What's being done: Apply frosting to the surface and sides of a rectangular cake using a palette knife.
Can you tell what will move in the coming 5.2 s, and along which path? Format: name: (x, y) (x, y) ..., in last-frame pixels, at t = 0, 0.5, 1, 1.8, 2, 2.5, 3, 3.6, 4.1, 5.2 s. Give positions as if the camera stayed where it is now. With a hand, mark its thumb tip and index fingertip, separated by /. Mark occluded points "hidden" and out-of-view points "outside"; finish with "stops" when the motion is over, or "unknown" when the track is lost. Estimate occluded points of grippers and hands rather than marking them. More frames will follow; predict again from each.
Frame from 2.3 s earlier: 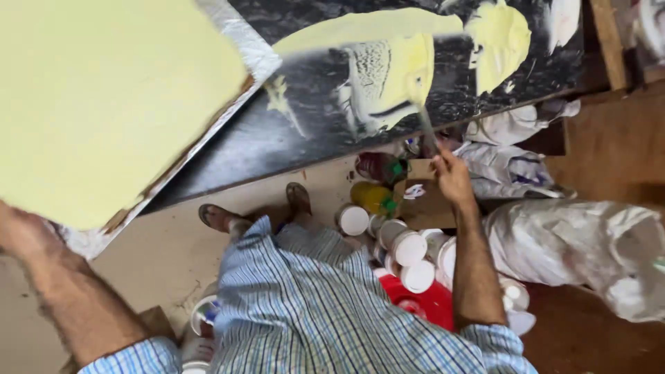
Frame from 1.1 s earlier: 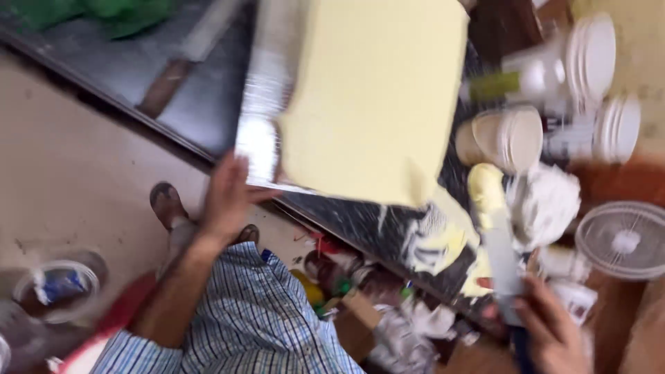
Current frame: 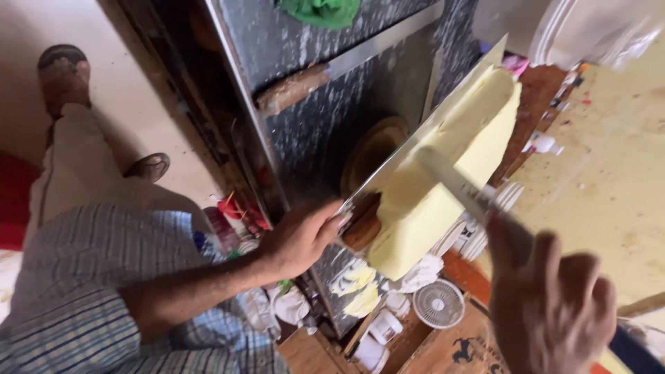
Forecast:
yellow frosted cake on foil board: (442, 166) (441, 160) (438, 189) (341, 143) (325, 118) (347, 177) (433, 193) (415, 167) (415, 168) (396, 217)
blue-handled palette knife: (497, 220) (463, 243) (431, 318) (332, 314) (320, 295) (316, 321) (491, 303) (419, 271) (430, 248) (366, 307)
left hand: (338, 221)/(342, 202) (339, 220)/(341, 208) (330, 188)/(336, 176) (267, 159)/(273, 134) (218, 117)/(234, 100) (292, 164)/(293, 138) (329, 186)/(338, 164) (332, 186)/(345, 171) (343, 167)/(354, 157) (360, 250)/(351, 210)
right hand: (514, 239)/(506, 213) (495, 271)/(476, 230) (419, 350)/(426, 332) (314, 326)/(326, 316) (309, 320)/(319, 309) (313, 341)/(319, 324) (502, 329)/(508, 297) (455, 307)/(425, 264) (462, 294)/(434, 259) (341, 336)/(352, 323)

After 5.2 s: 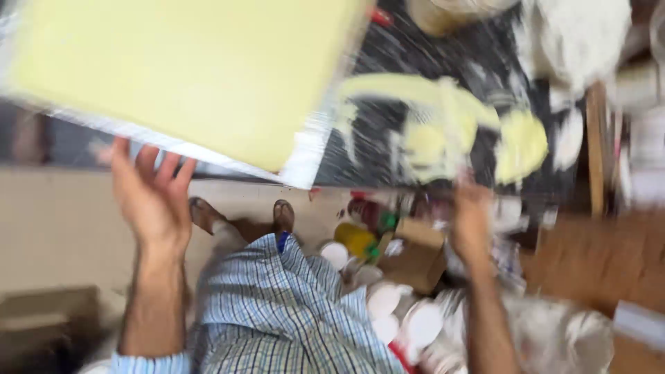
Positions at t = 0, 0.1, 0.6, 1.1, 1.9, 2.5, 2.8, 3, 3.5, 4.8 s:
yellow frosted cake on foil board: (187, 68) (215, 59) (236, 49) (173, 35) (196, 58) (202, 107) (185, 39) (154, 19) (113, 10) outside
blue-handled palette knife: (457, 151) (428, 188) (454, 182) (375, 213) (354, 199) (403, 222) (479, 187) outside outside hidden
left hand: (109, 151)/(131, 124) (145, 163)/(170, 138) (157, 175)/(181, 147) (227, 229)/(211, 181) (162, 215)/(153, 193) (155, 206)/(137, 183) (178, 206)/(160, 175) (188, 189)/(183, 158) (163, 174)/(170, 144) (156, 165)/(139, 133)
right hand: (454, 205)/(459, 181) (425, 225)/(430, 200) (459, 203)/(462, 184) (380, 231)/(383, 212) (366, 226)/(363, 211) (407, 237)/(403, 220) (492, 223)/(480, 187) (460, 12)/outside outside unknown

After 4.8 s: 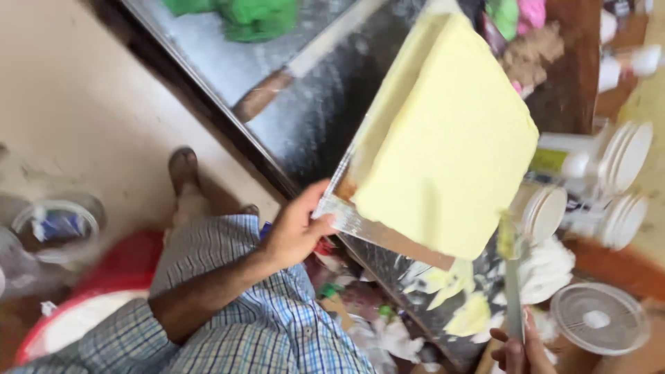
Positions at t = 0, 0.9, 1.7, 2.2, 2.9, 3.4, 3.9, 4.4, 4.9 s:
yellow frosted cake on foil board: (442, 145) (377, 172) (406, 189) (408, 142) (384, 119) (386, 120) (387, 129) (414, 119) (412, 157)
blue-handled palette knife: hidden (411, 316) (439, 360) (467, 192) (452, 178) (436, 161) (436, 199) (503, 269) (493, 328)
left hand: (335, 219)/(337, 186) (290, 223)/(290, 202) (303, 226)/(308, 199) (326, 211)/(336, 186) (327, 199)/(337, 178) (325, 185)/(342, 173) (327, 152)/(342, 146) (300, 84)/(303, 97) (269, 94)/(262, 84)

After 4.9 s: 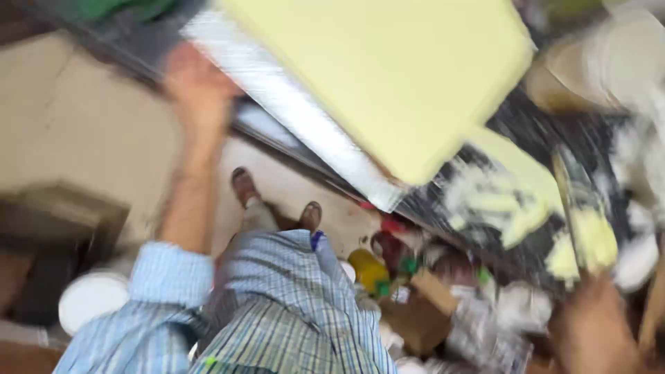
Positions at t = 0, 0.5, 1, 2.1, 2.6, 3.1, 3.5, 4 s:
yellow frosted cake on foil board: (379, 68) (390, 72) (356, 56) (344, 54) (381, 100) (327, 101) (389, 45) (304, 27)
blue-handled palette knife: (575, 234) (512, 296) (528, 276) (444, 234) (470, 250) (460, 285) (625, 239) outside
left hand: (206, 63)/(200, 58) (287, 127)/(303, 104) (260, 99)/(270, 84) (254, 79)/(265, 66) (316, 93)/(314, 72) (271, 44)/(274, 46) (285, 106)/(286, 100) (276, 89)/(288, 87)
right hand: (538, 282)/(545, 256) (499, 308)/(506, 298) (511, 277)/(516, 272) (420, 249)/(450, 235) (459, 287)/(474, 267) (465, 299)/(456, 293) (647, 285)/(627, 242) outside

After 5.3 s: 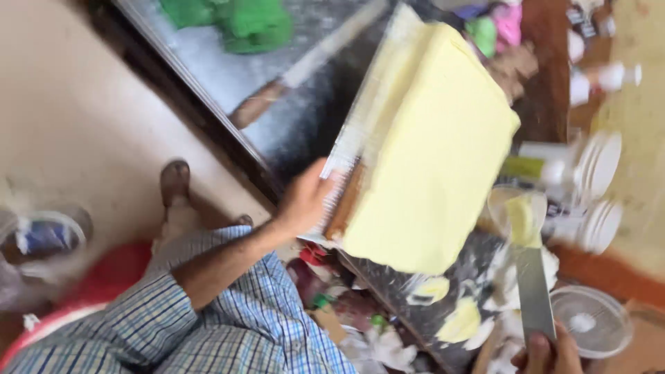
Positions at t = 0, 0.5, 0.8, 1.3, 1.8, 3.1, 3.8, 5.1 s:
yellow frosted cake on foil board: (421, 151) (406, 142) (398, 137) (385, 129) (370, 136) (369, 118) (380, 142) (333, 188)
blue-handled palette knife: (535, 301) (408, 322) (452, 344) (417, 317) (436, 324) (430, 326) (378, 301) (395, 333)
right hand: (540, 337)/(545, 320) (395, 359)/(398, 356) (442, 362)/(452, 352) (408, 334)/(416, 310) (420, 332)/(428, 319) (417, 339)/(420, 331) (385, 313)/(382, 300) (393, 354)/(390, 345)

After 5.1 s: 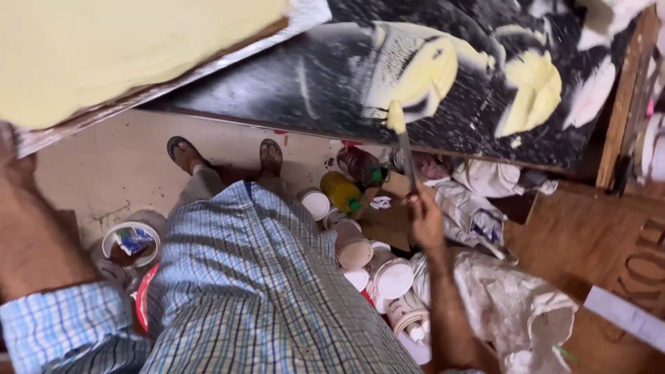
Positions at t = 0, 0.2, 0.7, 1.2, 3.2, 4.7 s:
yellow frosted cake on foil board: (114, 47) (146, 6) outside outside (100, 13) outside
blue-handled palette knife: (409, 175) (399, 181) outside outside (416, 161) outside
left hand: outside/(16, 36) outside outside/(36, 23) outside outside outside
right hand: (414, 198)/(409, 191) (402, 201)/(400, 180) outside outside (419, 175)/(424, 159) outside

